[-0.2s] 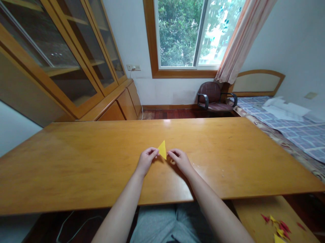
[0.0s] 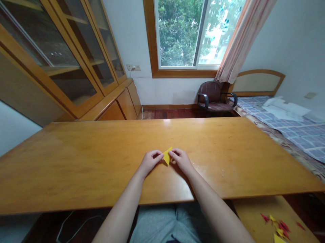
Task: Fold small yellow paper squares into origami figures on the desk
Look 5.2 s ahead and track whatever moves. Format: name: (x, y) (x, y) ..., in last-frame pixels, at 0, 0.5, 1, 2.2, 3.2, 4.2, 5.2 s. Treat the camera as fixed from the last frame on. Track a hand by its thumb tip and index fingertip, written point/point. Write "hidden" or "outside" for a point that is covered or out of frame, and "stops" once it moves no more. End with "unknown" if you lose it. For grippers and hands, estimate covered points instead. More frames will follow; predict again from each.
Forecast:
left hand: (164, 156)/(163, 158) (163, 156)/(162, 158) (161, 152)/(161, 154) (162, 153)/(161, 154) (161, 153)/(161, 154) (157, 148)/(161, 148) (161, 152)/(160, 154)

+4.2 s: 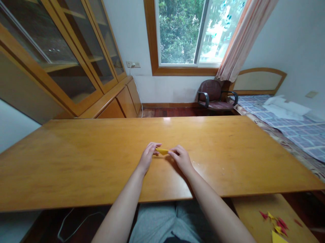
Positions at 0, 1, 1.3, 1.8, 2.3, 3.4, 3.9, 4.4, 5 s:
folded yellow origami paper: (162, 151) (165, 153) (165, 152) (165, 155) (165, 151) (167, 159) (166, 157) stops
left hand: (156, 146)/(161, 146) (161, 150)/(160, 152) (161, 150)/(160, 152) (163, 152)/(163, 155) (162, 151)/(162, 153) (166, 156)/(165, 158) stops

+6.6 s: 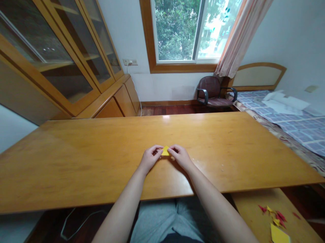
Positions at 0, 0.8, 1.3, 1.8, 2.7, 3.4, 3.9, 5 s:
left hand: (162, 151)/(163, 150) (155, 145)/(155, 143) (159, 148)/(159, 146) (156, 145)/(155, 141) (158, 147)/(155, 140) (161, 149)/(160, 143) (161, 149)/(160, 142) (164, 152)/(164, 150)
right hand: (168, 150)/(168, 153) (170, 149)/(170, 153) (169, 149)/(170, 154) (169, 149)/(170, 154) (168, 152)/(167, 151) (165, 156)/(164, 156) (164, 156)/(163, 155) (167, 151)/(168, 150)

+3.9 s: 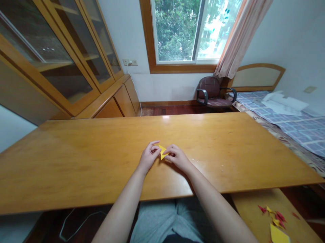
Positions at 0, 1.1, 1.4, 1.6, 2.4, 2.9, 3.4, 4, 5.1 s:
left hand: (161, 150)/(159, 143) (164, 152)/(163, 151) (165, 153)/(164, 151) (165, 154)/(164, 151) (164, 152)/(164, 151) (163, 151)/(162, 149) stops
right hand: (164, 156)/(163, 156) (166, 151)/(168, 151) (167, 151)/(169, 152) (168, 151)/(170, 152) (167, 150)/(169, 148) (168, 151)/(169, 147) (167, 151)/(169, 146) (168, 151)/(169, 146) (167, 151)/(167, 148)

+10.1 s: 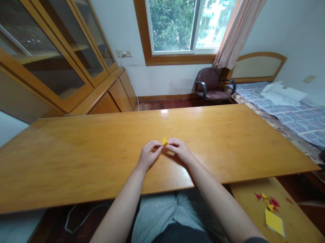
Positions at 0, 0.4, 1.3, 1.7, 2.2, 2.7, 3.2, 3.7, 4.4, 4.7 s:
folded yellow origami paper: (165, 142) (165, 142) (165, 143) (166, 142) (167, 144) (166, 146) (164, 147) stops

